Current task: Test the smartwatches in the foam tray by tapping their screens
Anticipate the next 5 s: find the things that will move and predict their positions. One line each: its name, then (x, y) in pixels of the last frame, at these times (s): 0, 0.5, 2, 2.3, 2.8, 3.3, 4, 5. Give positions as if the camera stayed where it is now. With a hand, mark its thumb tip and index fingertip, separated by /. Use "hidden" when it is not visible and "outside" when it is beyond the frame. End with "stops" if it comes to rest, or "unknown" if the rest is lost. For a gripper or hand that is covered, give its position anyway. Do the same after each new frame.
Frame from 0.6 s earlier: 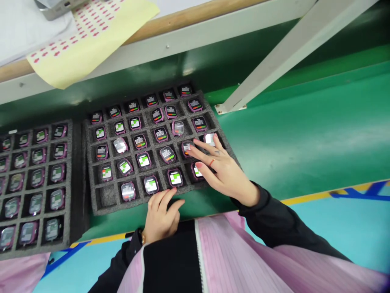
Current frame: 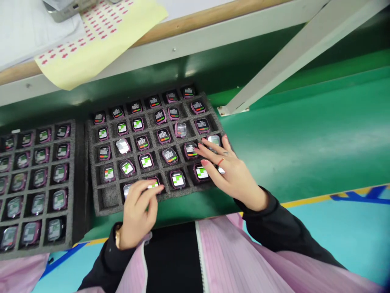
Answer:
left hand: (152, 193)/(163, 187) (149, 154)/(151, 146) (147, 156)/(152, 151) (148, 159)/(153, 158) (127, 166)/(132, 166) (132, 168)/(137, 169) (109, 173)/(116, 172) (154, 184)/(162, 187)
right hand: (202, 161)/(192, 150) (190, 166)/(176, 156) (174, 146)/(164, 140) (170, 148)/(161, 141) (174, 156)/(164, 152) (164, 159)/(156, 152) (152, 162)/(146, 153) (170, 141)/(160, 128)

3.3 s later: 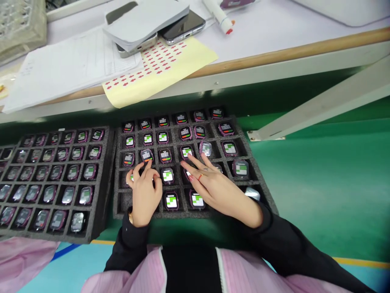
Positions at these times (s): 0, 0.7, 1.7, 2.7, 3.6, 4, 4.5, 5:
left hand: (154, 178)/(158, 180) (133, 178)/(138, 178) (176, 199)/(183, 204) (162, 180)/(166, 174) (182, 190)/(186, 192) (194, 218)/(189, 227) stops
right hand: (190, 176)/(181, 167) (177, 177)/(170, 166) (199, 160)/(189, 145) (212, 143)/(202, 129) (240, 137)/(240, 111) (231, 126)/(230, 103) (232, 119)/(231, 94) (240, 133)/(227, 128)

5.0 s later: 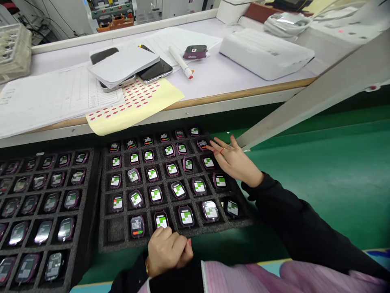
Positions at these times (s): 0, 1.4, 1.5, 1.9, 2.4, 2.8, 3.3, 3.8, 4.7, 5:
right hand: (215, 151)/(204, 146) (166, 144)/(159, 142) (162, 146)/(154, 143) (147, 150)/(141, 146) (129, 154)/(126, 150) (116, 159)/(112, 153) (140, 153)/(135, 149) (114, 157)/(111, 152) (153, 148)/(148, 144) (158, 147)/(151, 142)

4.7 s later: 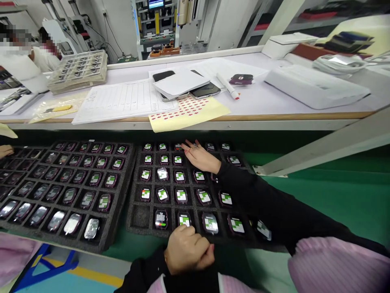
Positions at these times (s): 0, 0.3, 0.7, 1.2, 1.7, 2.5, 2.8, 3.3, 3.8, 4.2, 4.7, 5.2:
black smartwatch: (264, 230) (264, 230) (264, 230) (264, 230) (264, 230) (264, 230) (264, 230) (264, 230) (264, 230) (269, 230) (270, 223) (215, 222)
left hand: (208, 242)/(201, 250) (207, 242)/(202, 251) (207, 242)/(201, 250) (207, 242)/(202, 250) (208, 241)/(202, 250) (205, 242)/(200, 253) (164, 223)/(167, 232) (159, 220)/(156, 210) (160, 212)/(162, 207) (158, 212)/(162, 212) (176, 216)/(180, 211) (211, 231)/(223, 204)
right hand: (185, 151)/(179, 147) (190, 151)/(183, 146) (184, 156)/(177, 143) (186, 157)/(180, 137) (201, 155)/(198, 134) (234, 163)/(225, 150) (264, 196)/(249, 187) (282, 215)/(265, 201) (295, 229)/(281, 226) (277, 223)/(269, 223) (270, 213)/(265, 213) (215, 208)/(204, 211)

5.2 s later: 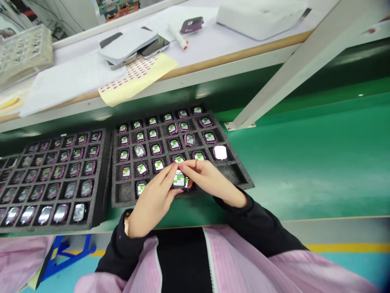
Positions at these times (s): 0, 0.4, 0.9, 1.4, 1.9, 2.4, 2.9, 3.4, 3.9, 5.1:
black smartwatch: (180, 179) (171, 180) (159, 177) (158, 180) (154, 185) (156, 185) (156, 190) (152, 187) (152, 189) (122, 193)
left hand: (179, 189)/(182, 161) (174, 186)/(169, 169) (163, 185)/(156, 168) (162, 189)/(154, 172) (151, 194)/(160, 176) (154, 197)/(157, 174) (156, 203)/(160, 178) (158, 200)/(153, 174) (159, 201)/(151, 175) (130, 199)/(120, 184)
right hand: (176, 167)/(172, 174) (170, 173)/(169, 172) (164, 179)/(164, 181) (162, 178)/(161, 176) (156, 181)/(164, 185) (158, 180)/(166, 186) (154, 187)/(166, 188) (157, 189)/(155, 191) (159, 191)/(151, 193) (140, 187)/(140, 188)

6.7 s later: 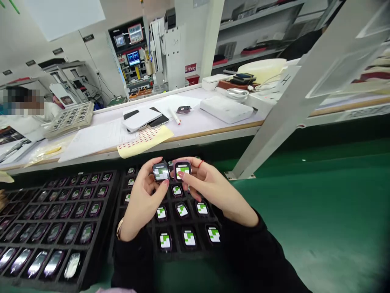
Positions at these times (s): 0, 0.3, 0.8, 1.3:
left hand: (170, 176)/(161, 156) (155, 166)/(158, 161) (160, 172)/(161, 159) (154, 172)/(154, 160)
right hand: (174, 168)/(171, 162) (176, 159)/(168, 160) (171, 165)/(169, 163) (172, 168)/(167, 160)

